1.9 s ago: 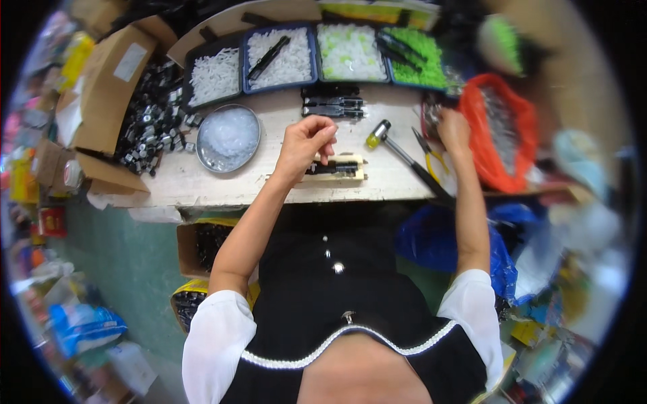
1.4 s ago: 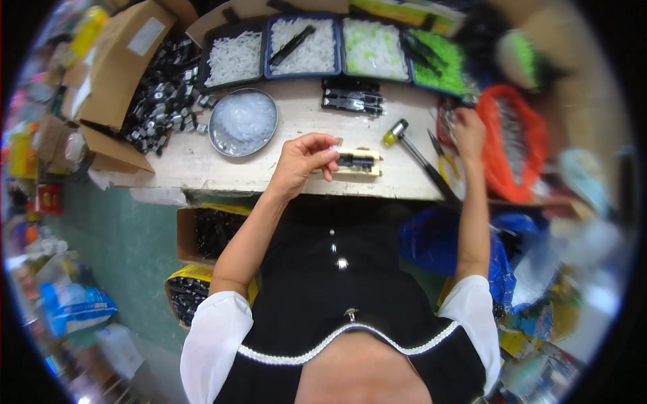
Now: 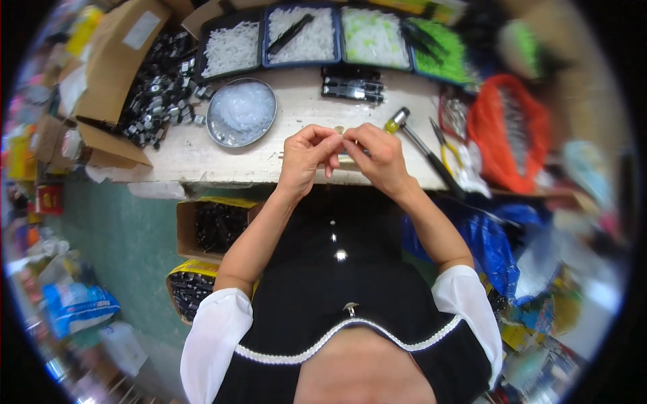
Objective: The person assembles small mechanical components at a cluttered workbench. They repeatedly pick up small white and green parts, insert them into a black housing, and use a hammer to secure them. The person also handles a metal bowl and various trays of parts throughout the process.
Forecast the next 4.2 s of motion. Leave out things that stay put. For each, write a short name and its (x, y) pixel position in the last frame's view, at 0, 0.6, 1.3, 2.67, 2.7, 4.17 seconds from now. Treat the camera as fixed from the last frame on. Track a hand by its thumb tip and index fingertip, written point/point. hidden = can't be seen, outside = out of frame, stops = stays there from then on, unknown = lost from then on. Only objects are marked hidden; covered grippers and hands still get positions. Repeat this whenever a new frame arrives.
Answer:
left hand: (337, 139)/(337, 136) (333, 158)/(332, 141) (334, 154)/(335, 144) (439, 58)/(437, 56) (440, 55)/(438, 53) (374, 147)/(378, 134)
right hand: (346, 143)/(348, 138) (345, 152)/(344, 149) (353, 153)/(345, 146) (454, 119)/(451, 113) (456, 119)/(452, 112) (386, 130)/(383, 122)

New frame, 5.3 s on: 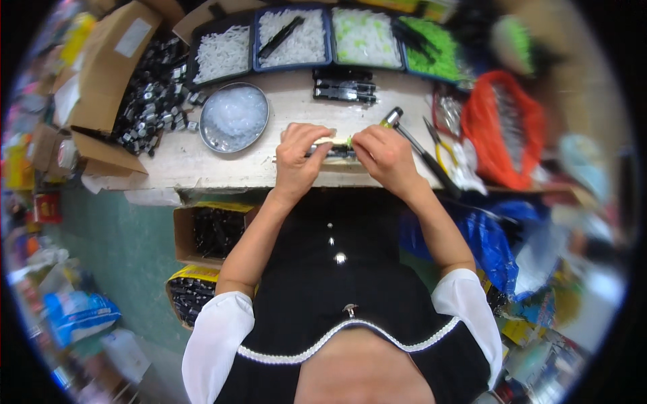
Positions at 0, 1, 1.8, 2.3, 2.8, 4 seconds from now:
small green and white plastic piece: (350, 142) hidden hidden hidden hidden (328, 152)
left hand: (331, 147)/(331, 135) (329, 156)/(329, 151) (334, 156)/(335, 150) (334, 156)/(334, 149) (330, 147)/(331, 135) (214, 51)/(210, 41)
right hand: (357, 147)/(358, 142) (342, 149)/(343, 148) (491, 125)/(492, 121) (507, 130)/(509, 127) (500, 127)/(504, 121) (504, 126)/(502, 124)

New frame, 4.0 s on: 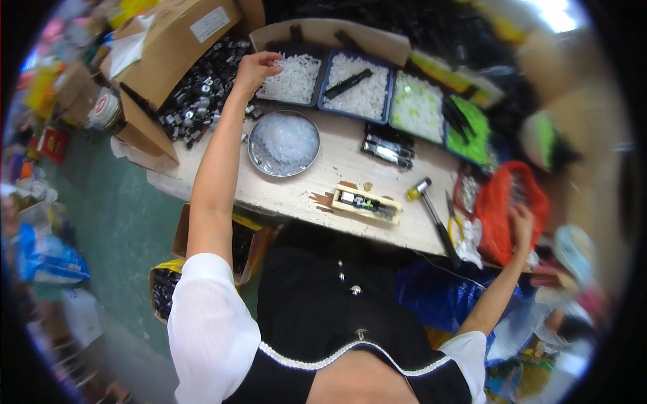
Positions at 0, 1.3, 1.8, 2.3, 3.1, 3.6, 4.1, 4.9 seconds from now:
small white plastic lever: (279, 64) (268, 147) (334, 174) (345, 179) (369, 202) hidden hidden hidden
slim grey metal insert: hidden hidden (368, 192) (367, 190) (384, 209) (388, 209) (382, 207) (382, 207)
left hand: (281, 71)/(280, 59) (267, 147)/(269, 141) (325, 172)/(330, 166) (341, 177)/(344, 173) (368, 192)/(372, 192) (363, 206)/(367, 191) (364, 207)/(366, 192) (364, 207)/(365, 198)
right hand: (511, 210)/(510, 208) (513, 199)/(513, 190) (376, 201)/(375, 187) (372, 199)/(371, 183) (393, 211)/(390, 208) (402, 211)/(401, 214) (394, 206)/(393, 211) (392, 207)/(395, 211)

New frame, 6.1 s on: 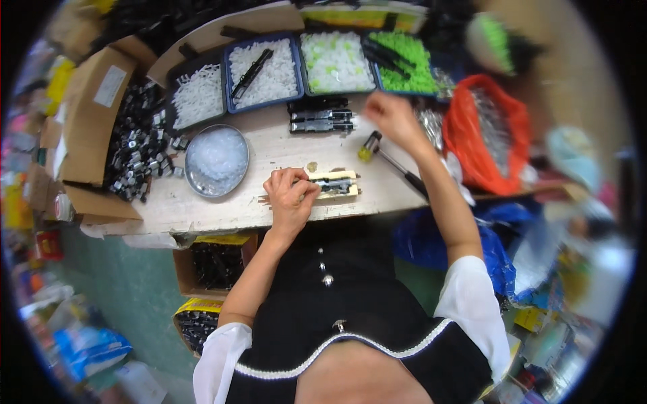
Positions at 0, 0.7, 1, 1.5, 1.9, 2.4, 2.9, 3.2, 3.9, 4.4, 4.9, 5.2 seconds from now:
yellow-faced hammer with black handle: (403, 172) (403, 172) (403, 172) (402, 172) (400, 172) (398, 172) (390, 192) (381, 196) (381, 196) (377, 194) (348, 181) (330, 187)
long black housing cover: (386, 60) (395, 55) (388, 101) (294, 192) (295, 192) (314, 196) (310, 199) stops
left hand: (317, 190)/(315, 188) (319, 188)/(317, 182) (315, 189)/(312, 174) (290, 200)/(280, 177) (296, 193)/(290, 167) (300, 194)/(315, 175) (289, 192)/(318, 183) (291, 191)/(320, 184) (294, 191)/(321, 184) (293, 187)/(309, 167) (295, 190)/(291, 158) (288, 204)/(269, 176)
right hand: (367, 114)/(372, 106) (402, 52)/(402, 44) (381, 103)/(382, 85) (312, 190)/(305, 175) (311, 190)/(304, 175) (392, 157)/(395, 141) (377, 186)/(374, 177) (370, 189)/(370, 180) (367, 191)/(371, 184) (362, 187)/(362, 179) (338, 174)/(332, 168) (313, 174)/(311, 165)

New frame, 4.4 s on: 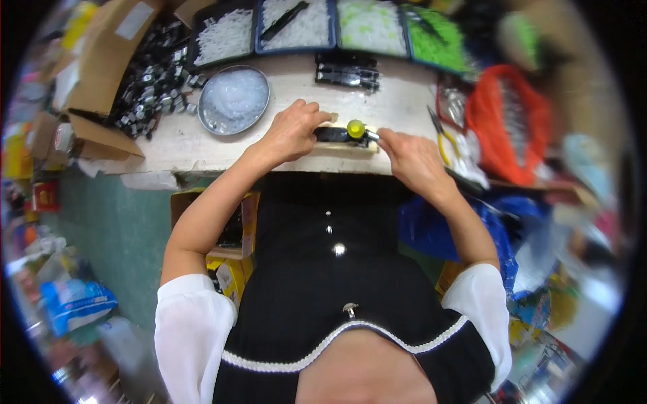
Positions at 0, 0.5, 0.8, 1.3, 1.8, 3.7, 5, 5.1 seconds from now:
yellow-faced hammer with black handle: (400, 148) (375, 129) (355, 133) (427, 142) hidden (427, 146) stops
long black housing base: (343, 138) (343, 138) (343, 138) (339, 135) (344, 76) (349, 93) stops
long black housing cover: (342, 135) (342, 135) (342, 135) (338, 133) (342, 74) (349, 91) stops
long black housing base: (284, 21) (284, 21) (284, 21) (284, 21) (284, 21) (321, 139) (336, 134) (336, 134)
left hand: (310, 136)/(330, 119) (312, 140)/(314, 104) (302, 152)/(288, 118) (326, 140)/(338, 118) (342, 96)/(341, 93) (309, 128)/(313, 124) (299, 41)/(291, 34) (298, 40)/(291, 33)
right hand: (383, 144)/(384, 137) (360, 127)/(354, 121) (334, 124)/(333, 115) (417, 131)/(419, 122) (365, 68)/(360, 54) (346, 130)/(341, 119) (456, 110)/(455, 108) (456, 109)/(454, 108)

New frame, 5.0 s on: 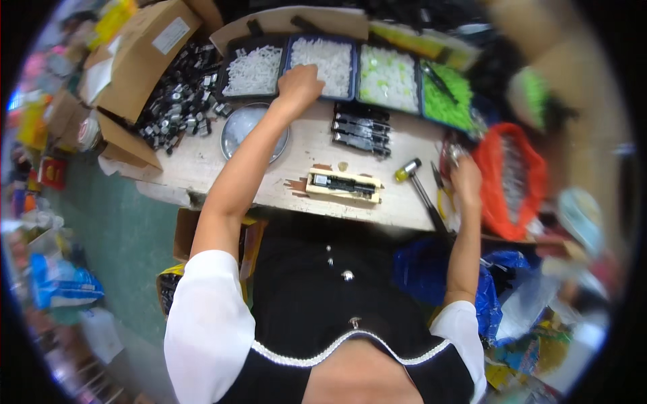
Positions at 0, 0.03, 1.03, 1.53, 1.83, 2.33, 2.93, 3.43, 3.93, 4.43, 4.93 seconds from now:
small white plastic piece: hidden hidden (315, 62) (349, 159) (345, 172) (336, 162) (335, 165) hidden hidden hidden hidden
left hand: (320, 86)/(314, 78) (320, 85)/(314, 77) (313, 66)/(316, 61) (348, 162)/(352, 149) (344, 177)/(350, 154) (335, 168)/(339, 154) (332, 172)/(333, 161) (325, 177)/(327, 167) (331, 182)/(328, 168) (384, 99)/(377, 90) (375, 79)/(378, 78)
right hand: (458, 164)/(458, 162) (458, 164)/(457, 162) (464, 158)/(462, 152) (381, 159)/(383, 155) (356, 168)/(359, 165) (352, 162)/(354, 156) (342, 169)/(345, 167) (337, 177)/(339, 175) (397, 158)/(395, 153) (457, 158)/(456, 153) (458, 158)/(456, 151)

